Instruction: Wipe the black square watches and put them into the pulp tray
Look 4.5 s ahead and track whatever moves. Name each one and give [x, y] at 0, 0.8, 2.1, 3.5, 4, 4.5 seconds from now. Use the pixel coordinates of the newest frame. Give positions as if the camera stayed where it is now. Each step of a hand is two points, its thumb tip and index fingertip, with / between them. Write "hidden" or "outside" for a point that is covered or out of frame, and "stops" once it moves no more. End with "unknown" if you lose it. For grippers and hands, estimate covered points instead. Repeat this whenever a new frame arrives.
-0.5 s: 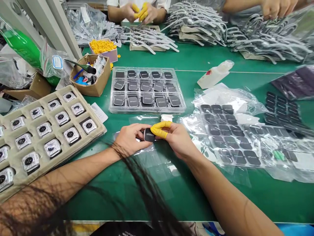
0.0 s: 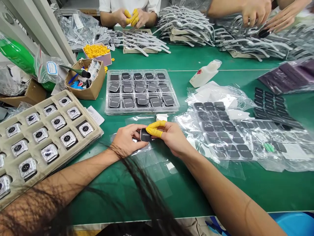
beige pulp tray of watches: hidden hidden hidden [0, 58] [144, 87] [143, 88]
black square watch: hidden hidden hidden [115, 72] [173, 96] [169, 100]
black square watch: hidden hidden hidden [79, 75] [157, 97] [156, 98]
black square watch: hidden hidden hidden [29, 82] [142, 97] [142, 98]
black square watch: hidden hidden hidden outside [128, 99] [128, 99]
left hand: [144, 144]/[149, 129] [144, 144]/[147, 130] [151, 147]/[148, 126] [145, 138]/[144, 131] [146, 140]/[146, 135] [148, 144]/[149, 139]
right hand: [141, 133]/[148, 130] [141, 133]/[148, 130] [140, 132]/[141, 119] [94, 48]/[84, 61] [175, 82]/[161, 85] unknown

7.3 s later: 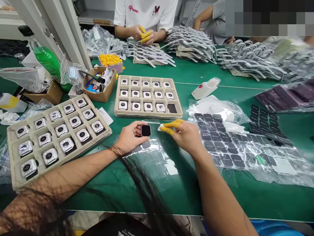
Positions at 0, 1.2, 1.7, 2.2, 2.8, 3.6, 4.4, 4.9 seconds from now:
black square watch: [146, 130] [144, 125] [143, 124] [148, 133] [150, 137] [148, 133] [151, 136] [164, 128]
small white wiping cloth: [162, 128] [158, 122] stops
dark square screen film: hidden hidden hidden [166, 139] [151, 138] [148, 133] [158, 130] [164, 128]
left hand: [149, 141]/[147, 127] [154, 137]/[143, 121] [149, 131]/[144, 121] [151, 144]/[150, 129] [150, 146]/[153, 133] [152, 146]/[150, 131] [152, 141]/[147, 129] [149, 127]/[144, 124]
right hand: [158, 126]/[157, 127] [151, 133]/[149, 124] [142, 139]/[141, 134] [166, 136]/[169, 136] [147, 135]/[154, 133] [148, 139]/[146, 128] [148, 136]/[150, 132] [159, 129]/[162, 126]

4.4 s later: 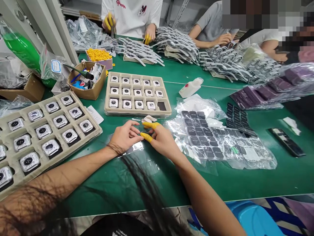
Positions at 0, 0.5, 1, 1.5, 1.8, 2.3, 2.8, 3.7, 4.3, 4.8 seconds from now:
black square watch: [143, 134] [155, 126] [163, 105] stops
black square watch: [151, 105] [151, 105] [151, 105] [153, 105] [141, 127] [139, 129] [139, 130] [130, 117] [132, 121] [139, 131]
small white wiping cloth: [149, 119] [149, 119] [149, 119] [149, 119] [149, 119] [149, 119] [146, 130] [150, 122] stops
dark square screen film: [149, 128] [155, 126] [163, 105] stops
dark square screen film: hidden hidden hidden hidden hidden hidden hidden hidden [129, 147] [145, 134]
left hand: [144, 139]/[139, 127] [141, 125]/[135, 122] [141, 127]/[137, 125] [146, 134]/[138, 127] [149, 147]/[141, 123] [145, 140]/[141, 125] [143, 141]/[140, 127] [140, 121]/[132, 114] [140, 122]/[135, 118] [141, 142]/[143, 127]
right hand: [140, 134]/[142, 129] [150, 126]/[153, 123] [155, 100]/[158, 100] [151, 105]/[153, 106] [141, 121]/[145, 121] [155, 120]/[159, 124] [140, 127]/[141, 125] [128, 146]/[125, 138] [133, 139]/[126, 146] [142, 132]/[148, 129]

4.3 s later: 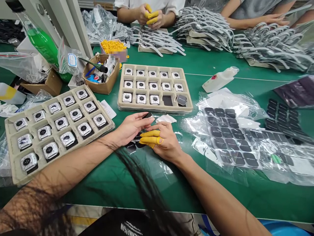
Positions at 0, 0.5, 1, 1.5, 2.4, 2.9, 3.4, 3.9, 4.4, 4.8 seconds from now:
black square watch: [147, 116] [153, 128] [155, 131] [155, 131] [152, 127] [151, 124] [151, 128] [167, 97] stops
black square watch: [155, 100] [155, 100] [155, 100] [155, 100] [155, 100] [155, 100] [155, 100] [155, 100] [160, 99] [154, 130]
dark square screen film: [140, 144] [160, 131] [156, 131] [156, 132] [152, 127] [150, 124] [151, 128] hidden hidden hidden
left hand: [155, 118]/[149, 113] [154, 139]/[157, 124] [155, 140]/[159, 126] [155, 141]/[158, 127] [156, 139]/[155, 125] [157, 136]/[153, 122] [152, 140]/[154, 126] [155, 135]/[149, 115] [156, 130]/[148, 114] [160, 140]/[159, 125]
right hand: [146, 136]/[138, 143] [157, 129]/[164, 126] [153, 127]/[160, 126] [152, 127]/[159, 127] [151, 135]/[151, 120] [161, 122]/[162, 109] [147, 124]/[151, 120] [163, 93]/[164, 94] [157, 97]/[158, 98] [152, 128]/[155, 128]

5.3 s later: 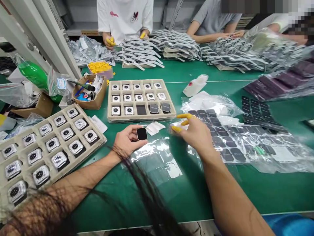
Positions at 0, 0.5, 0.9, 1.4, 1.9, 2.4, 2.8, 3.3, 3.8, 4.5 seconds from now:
black square watch: [142, 134] [142, 135] [141, 132] [134, 129] [140, 134] [145, 140] [145, 140] [145, 139] [143, 139] [141, 111]
small white wiping cloth: [155, 128] [141, 140] [154, 127] [162, 126] stops
dark square screen film: hidden hidden hidden hidden [167, 150] [147, 141] [146, 140] [145, 139] [143, 139] hidden
left hand: [149, 144]/[143, 130] [147, 147]/[145, 131] [150, 144]/[142, 129] [144, 132]/[139, 127] [148, 145]/[143, 129] [145, 148]/[149, 134] [145, 149]/[149, 134] [144, 149]/[148, 134] [147, 148]/[148, 133] [149, 147]/[145, 132]
right hand: [172, 124]/[176, 121] [143, 137]/[143, 138] [152, 129]/[151, 126] [128, 155]/[126, 153] [156, 147]/[162, 148] [141, 138]/[150, 137] [140, 138]/[149, 136] [140, 137]/[147, 135] [139, 132]/[144, 132] [130, 109]/[133, 109]

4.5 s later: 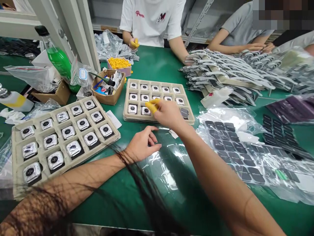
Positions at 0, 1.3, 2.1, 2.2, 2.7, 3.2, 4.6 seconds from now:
black square watch: [146, 111] [155, 136] [152, 137] [156, 136] [155, 113] [147, 125] [148, 124]
small white wiping cloth: [174, 133] [182, 130] [155, 132] [169, 130] [179, 131] hidden hidden
dark square screen film: hidden hidden hidden hidden hidden [153, 136] [159, 134]
left hand: [161, 150]/[159, 134] [162, 149]/[157, 133] [163, 151]/[156, 135] [166, 150]/[155, 132] [171, 128]/[151, 109] [155, 135]/[149, 121] [160, 136]/[149, 120]
right hand: [145, 108]/[148, 109] [184, 129]/[189, 130] [156, 134]/[155, 134] [164, 131]/[163, 131] [147, 139]/[139, 134] [154, 133]/[152, 126] [158, 132]/[159, 129]

